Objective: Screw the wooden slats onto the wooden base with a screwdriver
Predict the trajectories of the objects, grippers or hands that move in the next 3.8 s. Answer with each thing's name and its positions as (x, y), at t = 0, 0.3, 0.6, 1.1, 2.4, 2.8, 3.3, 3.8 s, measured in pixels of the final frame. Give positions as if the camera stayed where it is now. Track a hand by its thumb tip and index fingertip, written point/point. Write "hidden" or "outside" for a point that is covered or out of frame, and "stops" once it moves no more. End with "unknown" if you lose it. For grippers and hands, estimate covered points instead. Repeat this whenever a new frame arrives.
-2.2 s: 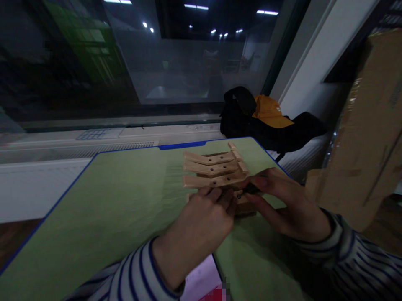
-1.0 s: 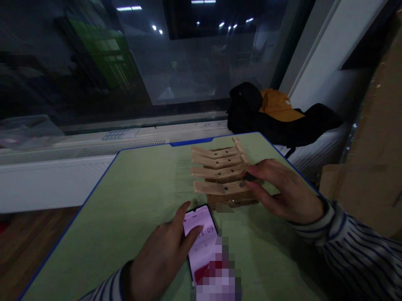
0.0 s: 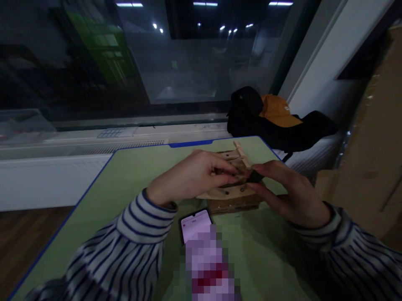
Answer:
small black screwdriver: (254, 177) (251, 173) (255, 170) (254, 170) (253, 171) (254, 171) (254, 171) (255, 167)
left hand: (235, 180)/(241, 181) (257, 187)/(256, 182) (256, 185)/(253, 183) (252, 184)/(249, 186) (242, 192)/(242, 191) (234, 194)/(229, 199) (244, 193)/(242, 191) (256, 183)/(252, 182)
right hand: (255, 186)/(253, 167) (270, 179)/(250, 169) (268, 167)/(251, 169) (262, 169)/(256, 173) (258, 168)/(249, 164) (254, 169)/(249, 166) (257, 168)/(253, 168) (259, 169)/(252, 164)

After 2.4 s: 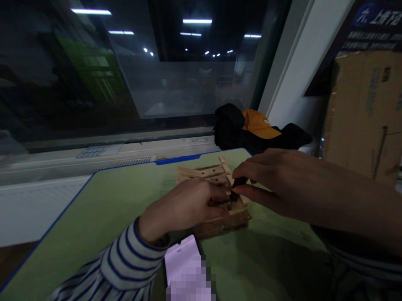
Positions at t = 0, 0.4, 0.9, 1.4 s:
left hand: (229, 211)/(230, 209) (222, 213)/(218, 219) (231, 211)/(230, 209) (241, 200)/(238, 199)

